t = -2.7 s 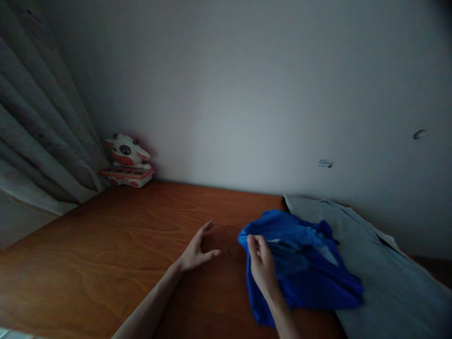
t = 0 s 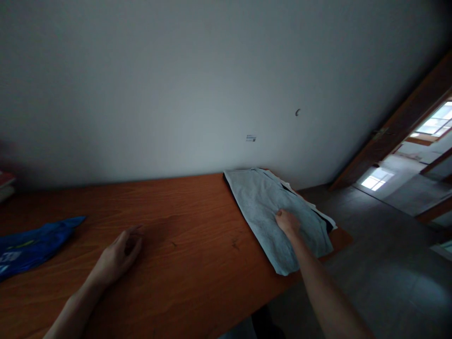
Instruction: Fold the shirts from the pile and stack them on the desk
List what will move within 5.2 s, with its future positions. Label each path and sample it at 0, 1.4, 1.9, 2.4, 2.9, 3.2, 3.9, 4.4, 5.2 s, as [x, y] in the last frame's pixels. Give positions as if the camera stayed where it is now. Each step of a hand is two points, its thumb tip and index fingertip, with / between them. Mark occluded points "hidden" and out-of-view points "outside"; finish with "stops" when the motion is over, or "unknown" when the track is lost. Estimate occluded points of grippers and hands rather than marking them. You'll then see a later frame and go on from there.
gray shirt: [275, 215] hidden hidden outside outside stops
black shirt: hidden [248, 196] [248, 196] [248, 196] [248, 196] [248, 196] [282, 214] [282, 215] [160, 279]
right hand: [278, 212]/[277, 216] [241, 215]/[243, 216] unknown

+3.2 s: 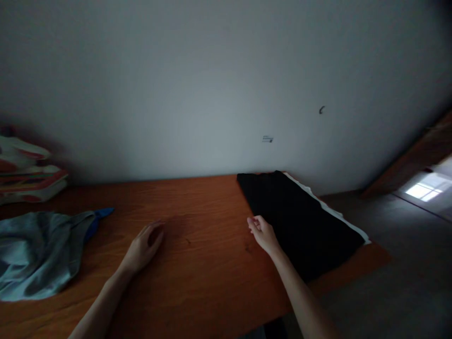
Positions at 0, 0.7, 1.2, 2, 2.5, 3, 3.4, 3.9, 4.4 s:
black shirt: [300, 221] [300, 220] [301, 221] [173, 272] [178, 263] outside [52, 240] [22, 247] [50, 233]
left hand: [162, 233]/[164, 225] [166, 237]/[168, 233] [166, 237]/[168, 234] [160, 245]/[161, 220] [151, 234]/[154, 227] outside [64, 241]/[60, 223] [58, 238]/[52, 224] [178, 230]/[180, 226]
right hand: [250, 217]/[250, 223] [280, 212]/[279, 218] [282, 210]/[279, 216] [187, 212]/[188, 226] [234, 217]/[235, 223] [227, 222]/[231, 228] [226, 223]/[230, 228] [226, 221]/[227, 227] [250, 210]/[252, 215]

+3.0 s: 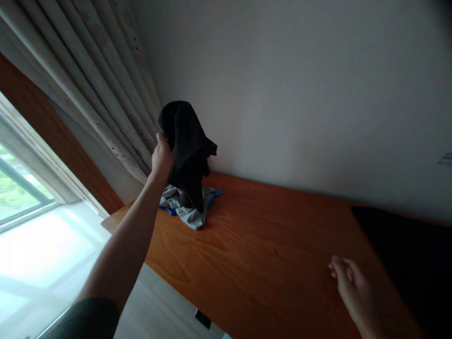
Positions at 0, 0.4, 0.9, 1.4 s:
black shirt: [187, 151] [203, 197] [194, 195] [203, 193]
left hand: [181, 142]/[172, 138] [204, 200]/[204, 188] [202, 197]/[201, 188] [267, 231]/[268, 227]
right hand: [333, 256]/[334, 266] [332, 256]/[331, 265] [332, 254]/[328, 261] [384, 264]/[384, 272]

